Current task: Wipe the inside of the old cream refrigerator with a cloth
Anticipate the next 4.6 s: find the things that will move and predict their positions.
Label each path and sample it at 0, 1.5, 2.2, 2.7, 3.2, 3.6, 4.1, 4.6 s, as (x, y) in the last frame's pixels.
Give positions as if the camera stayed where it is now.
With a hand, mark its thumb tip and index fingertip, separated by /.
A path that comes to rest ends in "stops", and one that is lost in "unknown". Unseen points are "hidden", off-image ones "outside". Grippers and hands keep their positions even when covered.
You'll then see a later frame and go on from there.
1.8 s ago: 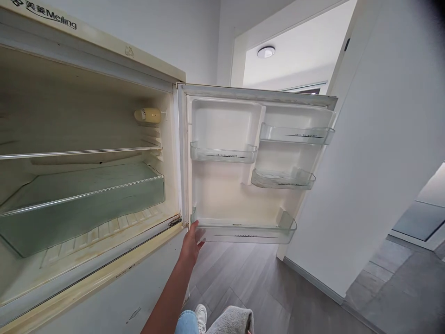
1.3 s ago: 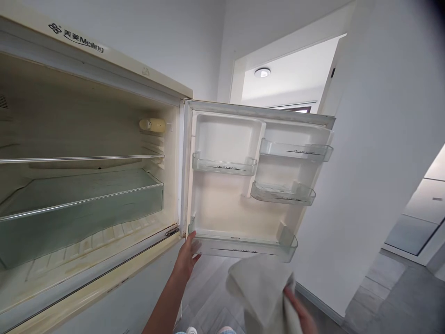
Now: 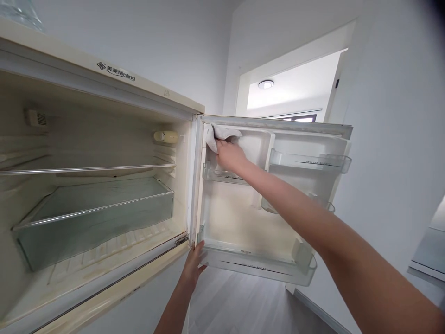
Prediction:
light grey cleaning cloth: (220, 136) (216, 163) (249, 149) (315, 115) (275, 144) (260, 165) (227, 171) (245, 173)
right hand: (218, 152)/(215, 142) (220, 165)/(226, 172) (256, 129)/(248, 136) (342, 97)/(324, 87) (263, 159)/(257, 154) (251, 182)/(245, 168) (205, 182)/(202, 164) (235, 185)/(221, 173)

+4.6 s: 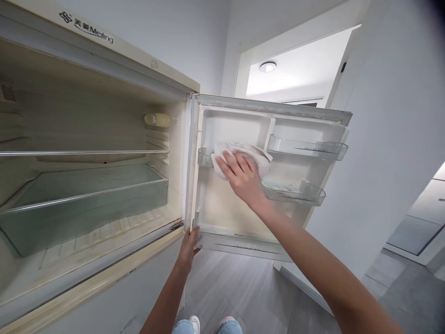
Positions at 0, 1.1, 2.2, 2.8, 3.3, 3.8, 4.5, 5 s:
light grey cleaning cloth: (241, 160) (224, 231) (238, 244) (234, 240) (238, 256) (232, 254) (239, 270) (240, 256)
left hand: (197, 226)/(197, 226) (198, 226)/(199, 225) (198, 226)/(199, 226) (198, 225)/(197, 226) (213, 239)/(225, 251) (216, 235)/(224, 238) (223, 244)/(231, 253) (218, 240)/(222, 246)
right hand: (230, 172)/(216, 159) (236, 214)/(232, 214) (243, 229)/(239, 235) (243, 223)/(245, 229) (247, 232)/(250, 238) (257, 230)/(246, 233) (253, 238)/(245, 231) (253, 240)/(241, 230)

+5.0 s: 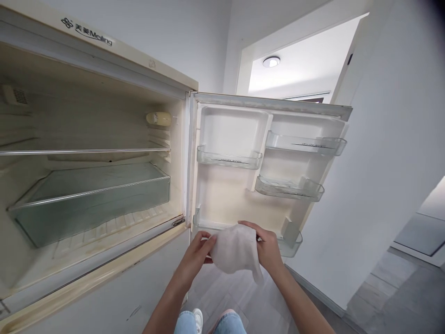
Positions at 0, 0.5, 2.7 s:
light grey cleaning cloth: (236, 250) (235, 247) (209, 179)
left hand: (215, 235)/(219, 241) (218, 244)/(228, 249) (211, 242)/(220, 228)
right hand: (250, 235)/(238, 226) (251, 233)/(238, 224) (223, 171)/(223, 158)

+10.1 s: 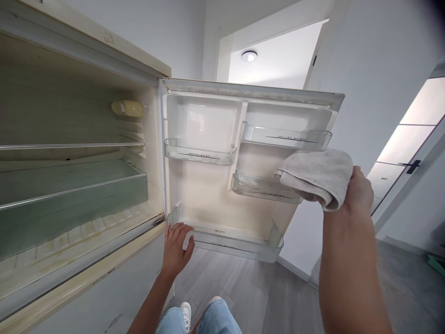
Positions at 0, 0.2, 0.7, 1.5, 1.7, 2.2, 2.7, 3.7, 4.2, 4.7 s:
light grey cleaning cloth: (316, 177) (299, 170) (248, 161) (258, 156) (251, 156) (246, 167) (250, 166) (278, 173) (306, 174) (299, 172)
right hand: (348, 163)/(344, 169) (330, 159)/(333, 157) (256, 152)/(258, 146) (258, 153)/(263, 147) (245, 160)/(248, 154) (248, 171)/(248, 171) (257, 164)/(241, 161) (293, 174)/(280, 177) (324, 160)/(322, 161) (298, 182)/(291, 174)

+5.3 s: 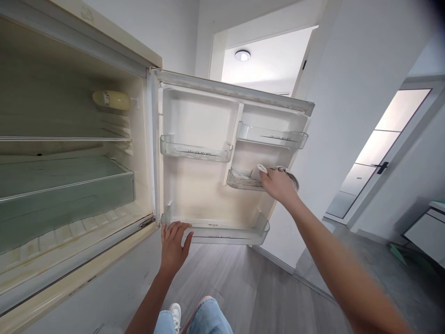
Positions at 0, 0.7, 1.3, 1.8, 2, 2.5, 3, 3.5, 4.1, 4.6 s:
light grey cleaning cloth: (273, 175) (260, 176) (282, 174) (239, 180) (203, 193) (229, 199) (266, 210) (217, 216) (182, 173) (191, 197)
cream refrigerator door with clear shelves: (229, 162) (229, 162) (230, 162) (229, 161) (229, 162) (230, 166) (231, 166) (235, 168) stops
left hand: (189, 234)/(190, 227) (188, 235)/(189, 227) (188, 235)/(189, 227) (188, 235)/(190, 226) (187, 236)/(189, 227) (182, 238)/(185, 231) stops
right hand: (262, 170)/(265, 183) (248, 176)/(254, 185) (285, 185)/(285, 174) (230, 200)/(225, 186) (212, 202)/(207, 194) (242, 199)/(240, 183) (284, 207)/(283, 196) (228, 210)/(222, 205) (175, 188)/(170, 172) (196, 208)/(182, 201)

